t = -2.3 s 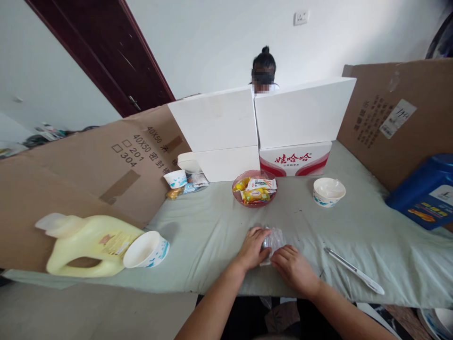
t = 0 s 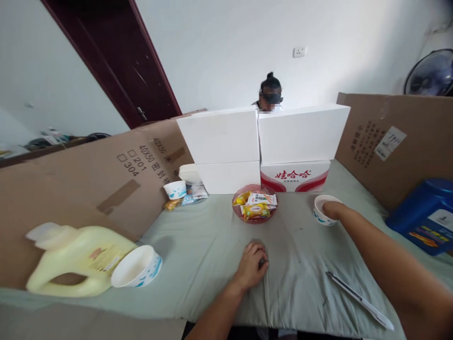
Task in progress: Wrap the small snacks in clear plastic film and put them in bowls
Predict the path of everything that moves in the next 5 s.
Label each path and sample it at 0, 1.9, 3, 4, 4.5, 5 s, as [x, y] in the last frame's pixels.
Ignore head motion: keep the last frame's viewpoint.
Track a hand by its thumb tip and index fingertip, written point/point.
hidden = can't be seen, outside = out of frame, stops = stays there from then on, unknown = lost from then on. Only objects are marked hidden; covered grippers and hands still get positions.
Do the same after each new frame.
clear plastic film: hidden [225, 236] [257, 258] [248, 261] [257, 262] [273, 270]
pink and dark brown snack packet: hidden [235, 243] [260, 260] [260, 262] [261, 261] [277, 270]
white utility knife: [360, 300] [360, 300] [344, 284] [350, 285] [354, 286] [354, 286]
left hand: [265, 264]/[267, 261] [240, 260]/[244, 249] [263, 279]/[267, 265] [220, 271]/[221, 264] [245, 277]/[248, 280] [269, 304]/[273, 306]
right hand: [317, 210]/[318, 206] [275, 283]/[267, 273] [344, 284]/[340, 275] [325, 274]/[322, 266] [284, 263]/[278, 261] [311, 291]/[298, 282]

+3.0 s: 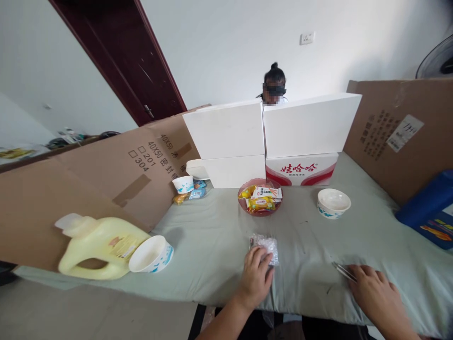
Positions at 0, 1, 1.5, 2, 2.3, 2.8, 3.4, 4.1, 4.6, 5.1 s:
clear plastic film: [263, 248] [254, 251] [263, 252] [279, 259] [275, 258] [280, 263] [282, 249] [276, 255] [280, 263] [287, 274]
pink and dark brown snack packet: [266, 250] [266, 252] [267, 252] [283, 260] [284, 260] [285, 258] [268, 261] [262, 190] stops
white utility knife: [350, 276] [358, 277] [364, 277] stops
left hand: [269, 268]/[273, 256] [228, 259]/[229, 253] [252, 265]/[255, 269] [275, 291]/[279, 293] [266, 273]/[273, 270] [283, 266]/[290, 261] [264, 272]/[273, 247] [262, 197]/[260, 183] [264, 297]/[267, 274] [251, 297]/[252, 299]
right hand: [351, 276]/[347, 267] [331, 265]/[328, 258] [290, 254]/[284, 252] [317, 280]/[304, 271] [304, 281]/[297, 279] [304, 258]/[290, 242] [297, 257]/[292, 246] [295, 258]/[291, 247] [301, 276]/[294, 255] [333, 316]/[328, 320]

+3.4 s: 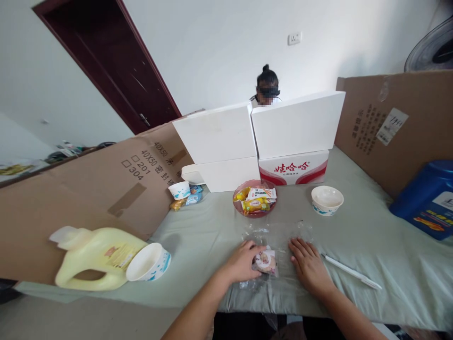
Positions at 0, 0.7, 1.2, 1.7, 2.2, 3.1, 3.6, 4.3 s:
clear plastic film: [277, 249] [272, 255] [276, 263] [282, 274] [283, 261] [283, 260] [288, 260] [282, 265]
pink and dark brown snack packet: [264, 262] [256, 192] stops
left hand: [260, 274]/[268, 247] [256, 198]/[254, 184] [261, 298]/[263, 275] [246, 300]/[247, 301] [250, 256]/[256, 246] [267, 260]/[272, 252] [282, 281]/[285, 253] [245, 286]/[251, 279]
right hand: [293, 257]/[288, 245] [291, 257]/[287, 246] [297, 275]/[290, 255] [327, 313]/[323, 318] [310, 255]/[309, 249] [311, 250]/[306, 245] [308, 250]/[303, 241] [326, 302]/[316, 283]

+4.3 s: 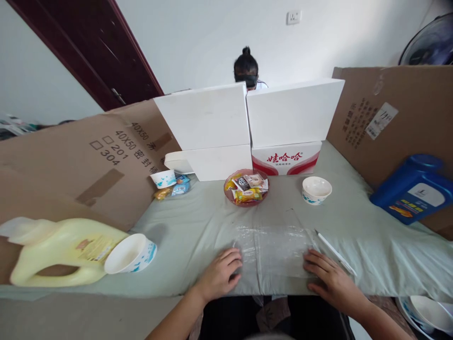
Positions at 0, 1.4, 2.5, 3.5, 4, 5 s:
clear plastic film: [273, 251] [262, 247] [276, 271] [260, 244] [256, 243] [267, 260]
left hand: [236, 272]/[242, 265] [265, 259]/[262, 236] [294, 312]/[300, 298] [254, 239]/[253, 243] [247, 236]/[247, 234] [263, 259]/[268, 257]
right hand: [311, 282]/[302, 266] [271, 264]/[266, 243] [294, 274]/[279, 273] [272, 255]/[268, 241] [261, 278]/[253, 260] [273, 290]/[271, 290]

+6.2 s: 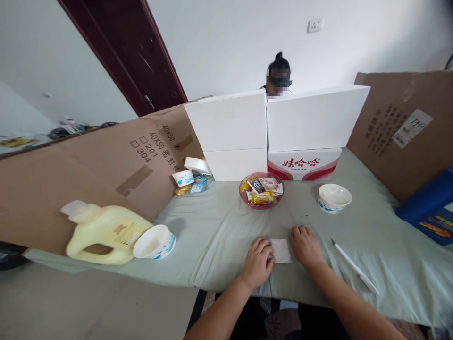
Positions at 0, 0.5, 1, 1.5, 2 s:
clear plastic film: [279, 251] [274, 257] [334, 185] hidden hidden
white paper bowl with blue pattern: [334, 198] [334, 198] [334, 198] [332, 200] [345, 199]
left hand: [272, 258]/[275, 256] [266, 254]/[269, 248] stops
right hand: [289, 235]/[290, 235] [280, 265]/[270, 254] [337, 189]/[334, 186] [320, 191]/[323, 191] [346, 207]/[341, 209]

